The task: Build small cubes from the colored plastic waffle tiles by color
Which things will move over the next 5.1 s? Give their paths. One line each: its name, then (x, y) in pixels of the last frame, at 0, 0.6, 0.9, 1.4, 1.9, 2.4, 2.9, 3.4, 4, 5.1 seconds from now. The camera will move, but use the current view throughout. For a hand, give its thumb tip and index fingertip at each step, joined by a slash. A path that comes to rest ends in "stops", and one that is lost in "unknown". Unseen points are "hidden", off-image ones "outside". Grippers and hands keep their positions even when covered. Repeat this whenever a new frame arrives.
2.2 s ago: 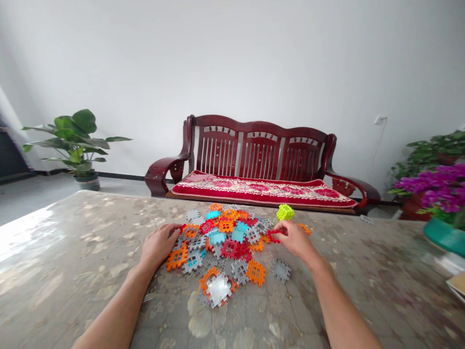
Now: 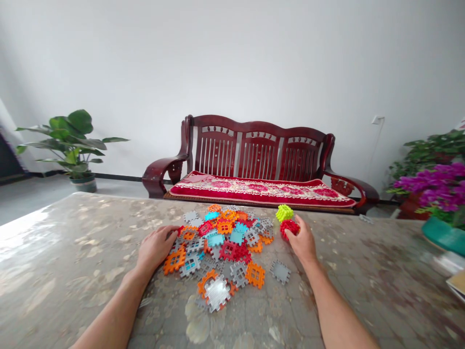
red waffle tile: (228, 250) (228, 250) (228, 250) (228, 250) (228, 250) (228, 250) (229, 250) (242, 233) (260, 237) (257, 237)
right hand: (288, 229)/(294, 216) (287, 227)/(295, 215) (262, 238)/(258, 236) (251, 249)/(243, 238) (250, 243)/(243, 241) (246, 240)/(243, 242) (246, 241)/(241, 242) (252, 234)/(247, 233) (264, 236)/(263, 229) (264, 245)/(259, 229)

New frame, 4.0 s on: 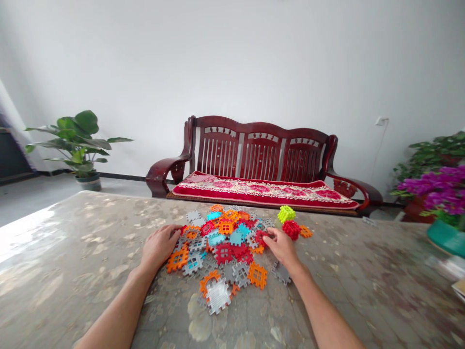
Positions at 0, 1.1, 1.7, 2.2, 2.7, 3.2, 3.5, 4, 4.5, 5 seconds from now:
red waffle tile: (262, 238) (259, 237) (270, 223) (295, 219) (292, 226) stops
right hand: (265, 237)/(265, 230) (266, 245)/(261, 229) (275, 232)/(274, 220) (299, 227)/(299, 222) (292, 230)/(297, 221) (267, 236)/(262, 234) (251, 252)/(245, 244) (247, 252)/(241, 241) (250, 252)/(242, 240) (255, 257)/(247, 244)

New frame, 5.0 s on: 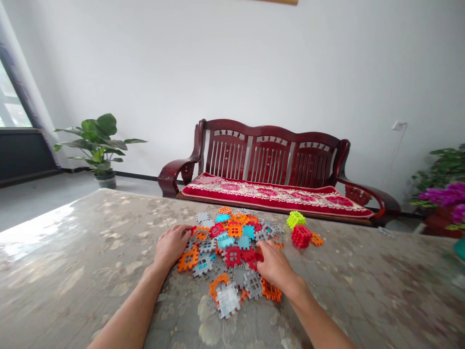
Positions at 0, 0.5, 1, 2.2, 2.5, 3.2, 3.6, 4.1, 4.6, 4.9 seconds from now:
red waffle tile: (255, 257) (261, 261) (263, 261) (274, 242) (275, 242) (271, 243) (270, 244) (306, 228) (303, 232) (302, 232)
right hand: (264, 262)/(256, 249) (273, 263)/(262, 250) (277, 260)/(265, 250) (279, 249)/(274, 240) (280, 251)/(276, 241) (276, 251)/(271, 236) (269, 251)/(269, 235) (304, 229)/(305, 219) (302, 234)/(306, 221) (299, 230)/(304, 218)

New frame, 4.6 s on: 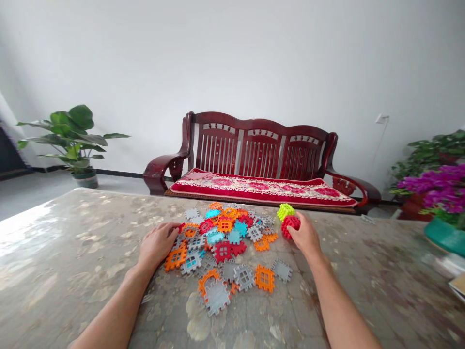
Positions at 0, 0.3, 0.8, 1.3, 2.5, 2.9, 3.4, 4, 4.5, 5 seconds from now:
red waffle tile: (222, 251) (222, 251) (222, 251) (224, 251) (254, 233) (262, 233) (275, 219) (291, 222) stops
right hand: (291, 225)/(295, 212) (288, 222)/(293, 210) (246, 253)/(242, 246) (228, 254)/(227, 241) (258, 226)/(252, 223) (262, 237)/(262, 224) (272, 224)/(276, 212) (292, 222)/(295, 214) (276, 223)/(273, 215) (260, 236)/(261, 233)

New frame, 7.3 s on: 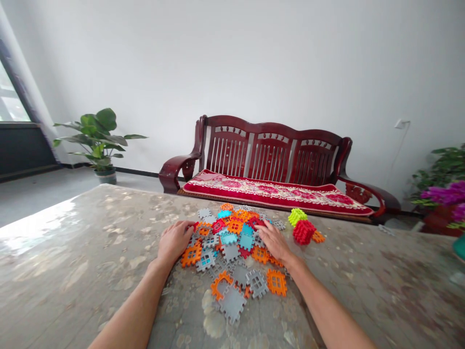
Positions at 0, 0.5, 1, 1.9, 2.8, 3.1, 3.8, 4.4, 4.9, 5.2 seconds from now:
red waffle tile: (256, 223) (254, 225) (255, 227) (251, 229) (267, 243) (266, 241) (267, 239) (265, 238) (268, 232) (294, 217)
right hand: (260, 231)/(255, 227) (263, 232)/(257, 226) (263, 229)/(257, 227) (259, 240)/(251, 234) (269, 236)/(260, 226) (270, 236)/(266, 224) (267, 244)/(263, 237) (263, 241)/(264, 236) (272, 239)/(266, 229) (294, 222)/(293, 211)

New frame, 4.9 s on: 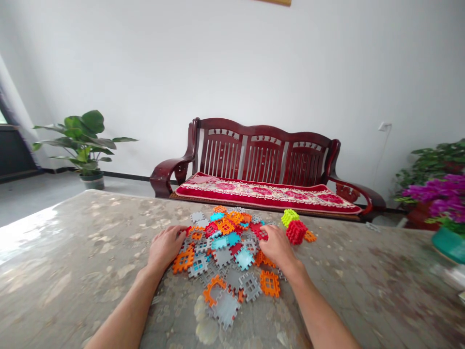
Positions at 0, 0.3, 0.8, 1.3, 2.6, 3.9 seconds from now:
red waffle tile: (261, 234) (286, 217) (304, 221) (300, 224) stops
right hand: (265, 241)/(259, 231) (286, 223)/(285, 212) (303, 224)/(305, 214) (300, 226)/(300, 217) (272, 234)/(266, 229) (262, 233)/(256, 230)

